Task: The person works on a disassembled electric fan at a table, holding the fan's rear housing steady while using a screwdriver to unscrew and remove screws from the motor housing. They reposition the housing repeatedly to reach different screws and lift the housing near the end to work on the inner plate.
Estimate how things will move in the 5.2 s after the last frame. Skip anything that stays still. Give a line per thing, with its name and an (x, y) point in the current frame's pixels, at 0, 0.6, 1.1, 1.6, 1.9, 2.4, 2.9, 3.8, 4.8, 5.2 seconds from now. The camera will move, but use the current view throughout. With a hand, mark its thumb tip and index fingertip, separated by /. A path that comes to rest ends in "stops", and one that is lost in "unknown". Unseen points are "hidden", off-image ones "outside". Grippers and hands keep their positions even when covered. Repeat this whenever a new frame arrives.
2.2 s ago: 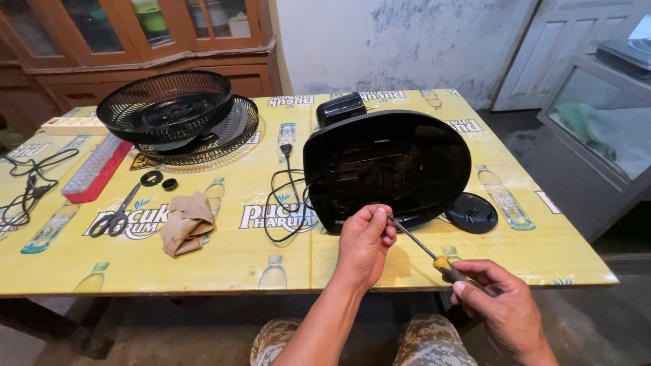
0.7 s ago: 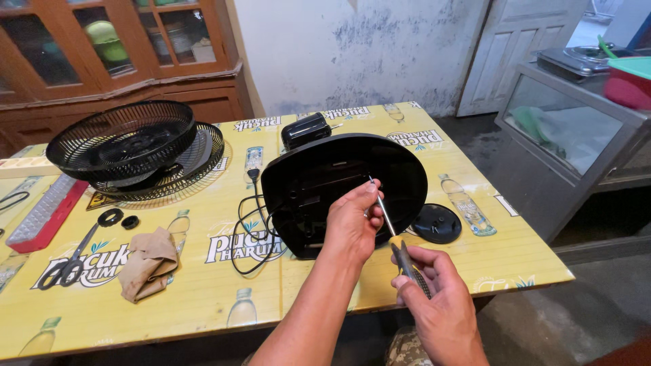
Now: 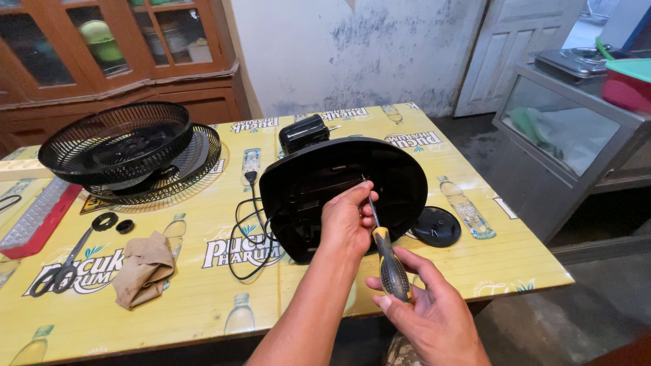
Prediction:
yellow and black screwdriver: (382, 239) (382, 230) (393, 224) (393, 221) (391, 221) (385, 224) (385, 220) (390, 221) (385, 217) (383, 222)
left hand: (367, 183)/(369, 183) (361, 190)/(363, 188) (323, 165)/(307, 129) (330, 176)/(309, 150) (333, 178)/(316, 138) (346, 149)/(354, 136) (352, 149)/(363, 142) stops
right hand: (384, 299)/(392, 252) (401, 279)/(399, 248) (400, 270)/(407, 237) (397, 256)/(413, 236) (399, 262)/(417, 236) (388, 269)/(400, 241) (390, 265)/(403, 238) (391, 250)/(415, 233) (400, 266)/(403, 231) (390, 264)/(397, 234)

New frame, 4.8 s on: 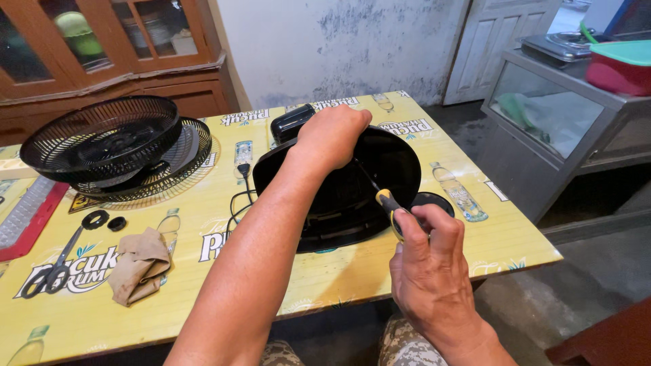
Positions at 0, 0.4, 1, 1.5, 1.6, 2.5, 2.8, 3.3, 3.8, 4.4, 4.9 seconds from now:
left hand: (345, 135)/(356, 129) (344, 138)/(357, 131) (344, 139)/(357, 131) (340, 141)/(370, 128) (341, 142)/(375, 126) (336, 158)/(356, 127) (339, 158)/(355, 128) (347, 157)/(353, 131) (345, 155)/(350, 131) stops
right hand: (401, 246)/(404, 211) (391, 245)/(398, 214) (392, 225)/(412, 205) (403, 232)/(404, 203) (398, 219)/(415, 195) (402, 221)/(415, 196) (393, 224)/(412, 197) (378, 247)/(378, 220) (382, 240)/(388, 216) (379, 238)/(390, 208) (389, 247)/(390, 218)

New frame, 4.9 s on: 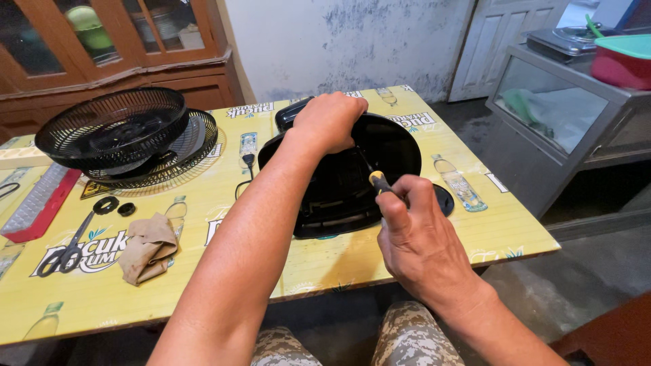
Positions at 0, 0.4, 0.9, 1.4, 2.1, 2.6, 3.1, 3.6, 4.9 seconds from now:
right hand: (384, 223)/(385, 194) (371, 219)/(377, 189) (379, 230)/(376, 196) (379, 217)/(386, 189) (391, 226)/(384, 192) (378, 214)/(390, 185) (382, 213)/(384, 179) (375, 203)/(382, 178) (375, 194)/(383, 175)

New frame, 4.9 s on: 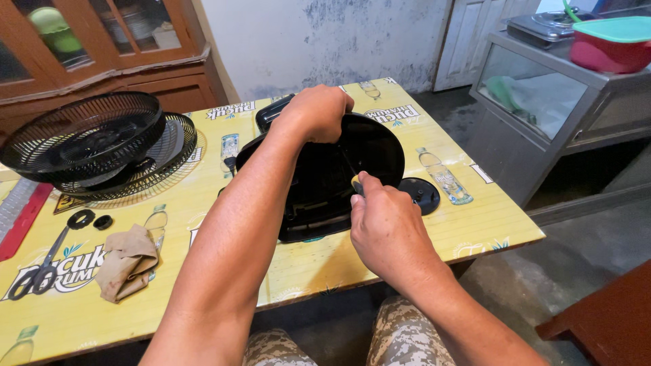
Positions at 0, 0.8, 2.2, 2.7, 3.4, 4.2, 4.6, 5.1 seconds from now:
yellow and black screwdriver: (358, 182) (362, 187) (460, 219) (468, 226) (446, 231) (441, 233) (440, 235) (437, 244)
small metal screw: hidden hidden hidden (409, 189) (377, 197) (371, 201) (370, 205) (367, 218)
left hand: (324, 128)/(346, 117) (332, 127)/(342, 110) (415, 202)/(412, 198) (411, 192)/(413, 193) (372, 198)/(377, 197) (365, 202)/(369, 203) (365, 204)/(367, 206) (361, 215)/(363, 212)
right hand: (356, 196)/(364, 175) (361, 205)/(370, 183) (460, 234)/(472, 214) (477, 245)/(478, 224) (460, 248)/(457, 228) (456, 251)/(454, 230) (455, 253)/(452, 230) (450, 259)/(448, 238)

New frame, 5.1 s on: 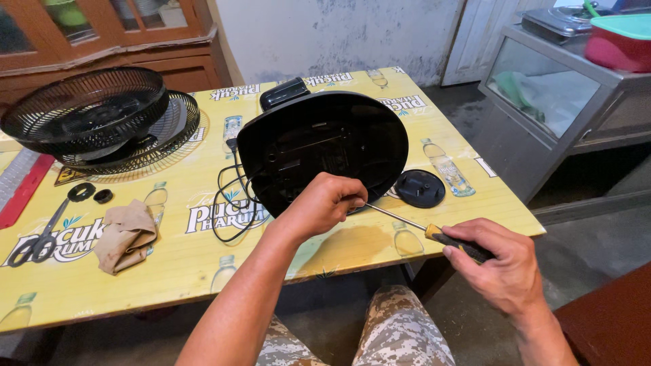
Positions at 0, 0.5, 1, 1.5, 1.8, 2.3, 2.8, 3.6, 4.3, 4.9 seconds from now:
yellow and black screwdriver: (435, 234) (391, 260) (364, 258) (367, 237) (366, 232) (370, 228) (366, 219) (372, 219) (369, 218) (375, 214)
small metal screw: (366, 204) (359, 205) (355, 190) (355, 182) (353, 180) (355, 180) (354, 179) hidden hidden (356, 177)
left hand: (361, 201)/(363, 198) (357, 201)/(360, 201) (356, 194)/(359, 190) (356, 187)/(357, 181) (355, 185)/(355, 180) (354, 182)/(356, 180) (351, 182)/(354, 180) (357, 183)/(353, 175) (362, 181)/(355, 172) (359, 185)/(365, 183)
right hand: (447, 249)/(447, 228) (397, 279)/(398, 261) (371, 320)/(368, 255) (376, 295)/(372, 243) (379, 292)/(372, 240) (386, 277)/(375, 232) (378, 267)/(376, 227) (380, 253)/(388, 230) (370, 251)/(388, 231) (385, 236)/(393, 231)

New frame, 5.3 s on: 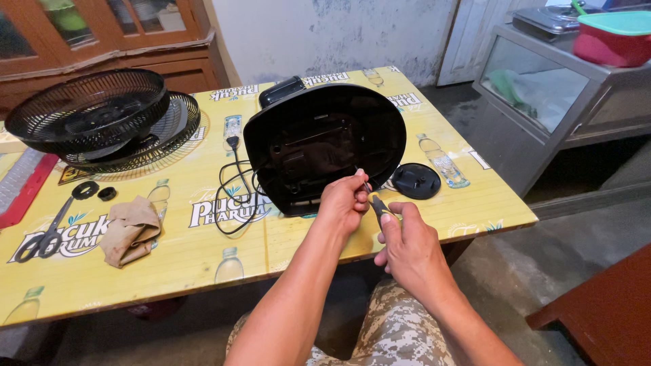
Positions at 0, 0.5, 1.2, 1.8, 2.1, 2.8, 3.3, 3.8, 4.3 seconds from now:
yellow and black screwdriver: (376, 202) (377, 201) (376, 201) (380, 198) (379, 196) (382, 197) (380, 195) (380, 191) (382, 188)
left hand: (359, 172)/(364, 179) (363, 170)/(366, 177) (362, 173)/(353, 166) (361, 173)/(354, 165) (364, 171)/(356, 163) (364, 172)/(356, 163) (365, 171)/(355, 163) (363, 172)/(356, 163) (358, 170)/(352, 157)
right hand: (383, 218)/(388, 210) (384, 209)/(394, 196) (377, 232)/(390, 205) (383, 212)/(389, 195) (380, 218)/(388, 191) (392, 225)/(399, 201) (388, 228)/(398, 202) (385, 219)/(397, 190) (380, 216)/(391, 193)

